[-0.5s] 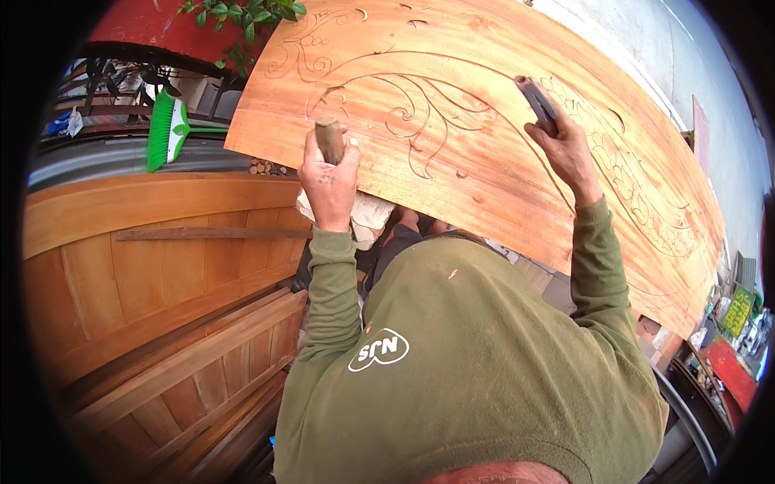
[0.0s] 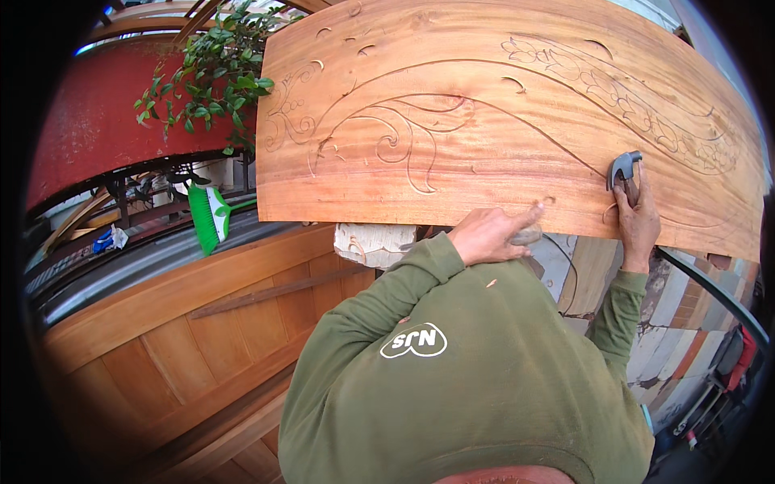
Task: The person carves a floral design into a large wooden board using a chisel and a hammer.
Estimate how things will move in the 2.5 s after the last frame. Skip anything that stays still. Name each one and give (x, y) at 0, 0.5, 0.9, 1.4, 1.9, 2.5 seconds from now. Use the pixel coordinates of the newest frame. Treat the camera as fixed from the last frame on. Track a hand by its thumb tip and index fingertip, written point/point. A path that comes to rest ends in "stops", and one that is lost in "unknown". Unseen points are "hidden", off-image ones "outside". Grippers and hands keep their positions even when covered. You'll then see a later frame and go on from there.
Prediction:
claw hammer with dark handle: (627, 180) (629, 197) stops
wooden-handled carving chisel: (523, 238) (363, 174) (280, 145) (282, 146) (283, 135) (285, 129)
left hand: (522, 251)/(539, 197) (373, 183)/(360, 161) (289, 147)/(275, 134) (291, 147)/(273, 134) (291, 137)/(273, 125) (295, 132)/(280, 123)
right hand: (620, 188)/(640, 164) (623, 241)/(648, 234) (480, 364)/(494, 349) (453, 395)/(469, 384) (430, 395)/(459, 381) outside/(260, 482)

